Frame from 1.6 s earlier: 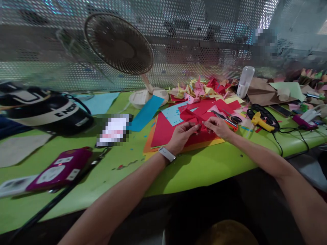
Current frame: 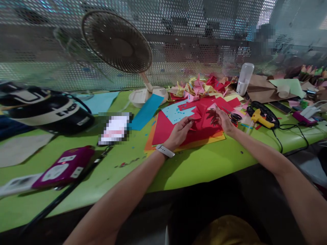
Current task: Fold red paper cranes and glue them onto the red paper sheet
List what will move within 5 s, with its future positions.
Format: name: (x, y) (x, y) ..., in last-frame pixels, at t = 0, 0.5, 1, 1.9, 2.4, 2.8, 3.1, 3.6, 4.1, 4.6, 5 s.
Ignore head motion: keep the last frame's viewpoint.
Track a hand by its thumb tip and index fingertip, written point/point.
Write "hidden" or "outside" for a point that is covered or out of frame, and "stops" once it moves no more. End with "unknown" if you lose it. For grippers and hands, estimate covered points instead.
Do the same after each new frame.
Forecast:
folded red paper crane: (202, 114) (202, 115) (200, 115) (197, 126) (199, 126) (198, 124) (198, 123) (197, 121) (197, 119) (192, 115) (193, 116)
left hand: (197, 122)/(196, 122) (195, 122)/(195, 120) (185, 114)/(192, 117) (189, 126)/(195, 121) (195, 131)/(198, 116) (192, 123)/(191, 125) (191, 123)/(192, 121) (182, 116)/(185, 113) (181, 117)/(185, 117) (172, 110)/(174, 107) (173, 112)/(175, 108)
right hand: (216, 104)/(207, 114) (208, 113)/(209, 117) (212, 109)/(214, 116) (202, 125)/(201, 130) (206, 120)/(209, 119) (204, 120)/(207, 120) (206, 118)/(206, 118) (217, 104)/(217, 104) (226, 96)/(227, 96) (215, 106)/(216, 107) (225, 107)/(226, 107)

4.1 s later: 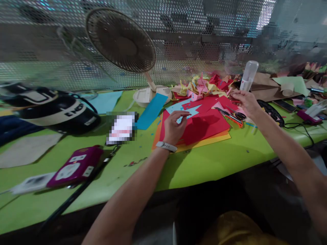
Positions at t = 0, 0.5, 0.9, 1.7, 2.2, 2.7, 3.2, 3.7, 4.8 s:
folded red paper crane: (203, 118) (197, 114) (198, 115) (202, 119) (204, 121) (203, 117) (200, 119) (196, 122) (196, 121)
yellow hot glue gun: (266, 117) (266, 117) (265, 117) (263, 116) (264, 112) (227, 105) (210, 113) (208, 119) (206, 124)
left hand: (187, 116)/(191, 116) (177, 110)/(179, 107) (179, 111)/(180, 108) unknown
right hand: (231, 95)/(232, 95) (220, 105)/(221, 106) (230, 106)/(231, 106) (267, 122)/(268, 117) (265, 119)/(269, 112) (232, 114)/(232, 114) (214, 120)/(217, 121) (212, 125)/(218, 127) (208, 130)/(213, 127)

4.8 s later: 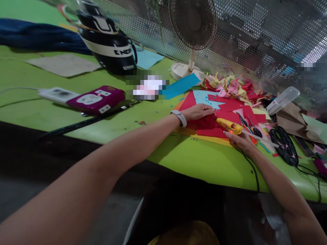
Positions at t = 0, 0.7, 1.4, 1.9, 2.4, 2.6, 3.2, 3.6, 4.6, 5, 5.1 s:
folded red paper crane: (215, 118) (215, 118) (215, 118) (215, 118) (215, 118) (215, 119) (216, 118) (215, 118) (215, 118) (220, 118) (222, 121)
yellow hot glue gun: (230, 126) (230, 126) (230, 126) (231, 126) (230, 126) (231, 126) (231, 126) (231, 126) (228, 128) (242, 124) (250, 127)
right hand: (223, 133)/(227, 132) (223, 132)/(224, 130) (223, 132)/(223, 130) (222, 131)/(222, 129) (222, 131)/(222, 128) (222, 131)/(222, 128) (222, 131)/(222, 128) (221, 131)/(222, 128) (222, 133)/(224, 133) (241, 131)/(243, 126) (249, 133)/(252, 128)

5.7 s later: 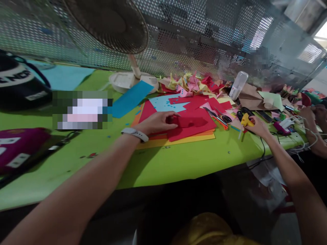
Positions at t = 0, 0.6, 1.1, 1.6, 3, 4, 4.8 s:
folded red paper crane: (188, 120) (186, 120) (183, 120) (181, 119) (149, 83) (163, 95) (163, 97)
left hand: (178, 126)/(179, 118) (173, 124)/(178, 117) (171, 124)/(168, 122) (171, 124)/(169, 125) (141, 88)/(136, 88) (156, 99)/(151, 99) (153, 101)/(151, 99)
right hand: (244, 126)/(248, 119) (226, 114)/(226, 116) (233, 120)/(233, 121) (187, 119)/(189, 119) (187, 106)/(187, 107) (208, 112)/(209, 109) (214, 113)/(213, 112)

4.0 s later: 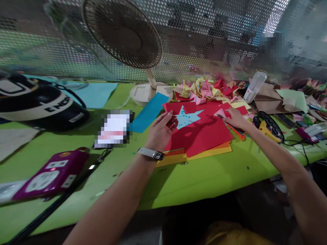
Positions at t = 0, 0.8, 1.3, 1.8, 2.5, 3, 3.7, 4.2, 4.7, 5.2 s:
folded red paper crane: (180, 108) (179, 109) (178, 110) (179, 110) (175, 108) (177, 108) (177, 108) (174, 109) (171, 106) (169, 105)
metal tweezers: hidden hidden hidden hidden hidden hidden (238, 108) (237, 110) (225, 112) (214, 110)
left hand: (173, 112)/(169, 113) (170, 115)/(169, 113) (170, 113)/(167, 113) (170, 113)/(167, 113) (166, 112)/(165, 112) (167, 113)/(167, 112) (169, 111)/(167, 111) (166, 109)/(164, 111) (163, 107)/(160, 110) (162, 107)/(158, 110)
right hand: (223, 119)/(223, 115) (229, 120)/(228, 119) (219, 116)/(219, 108) unknown

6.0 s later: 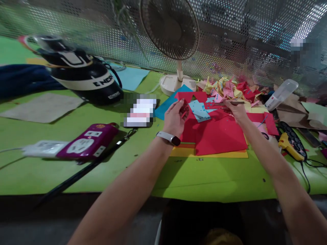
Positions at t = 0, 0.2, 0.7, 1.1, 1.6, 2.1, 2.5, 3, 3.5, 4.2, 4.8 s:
folded red paper crane: (191, 98) (191, 97) (191, 98) (192, 99) (193, 99) (192, 99) (193, 99) (194, 100) (198, 106) (212, 115) (213, 115)
metal tweezers: (229, 103) (229, 100) (218, 103) (220, 106) (221, 111) (216, 112) (216, 112) (217, 112) (232, 114) (236, 114) (236, 115)
left hand: (184, 100)/(182, 101) (184, 101)/(182, 102) (184, 101)/(182, 102) (185, 101)/(183, 102) (185, 101)/(183, 103) (186, 101)/(183, 103) (187, 101)/(183, 103) (187, 102)/(185, 104) (199, 106)/(196, 108) (213, 116)/(211, 116) (214, 117)/(212, 117)
right hand: (223, 98)/(224, 102) (221, 95)/(222, 100) (209, 103)/(210, 106) (211, 105)/(212, 108) (212, 110)/(213, 113) (206, 112)/(207, 115) (206, 112)/(207, 116) (208, 110)/(209, 114) (221, 110)/(219, 112) (226, 111)/(222, 113) (226, 112)/(223, 113)

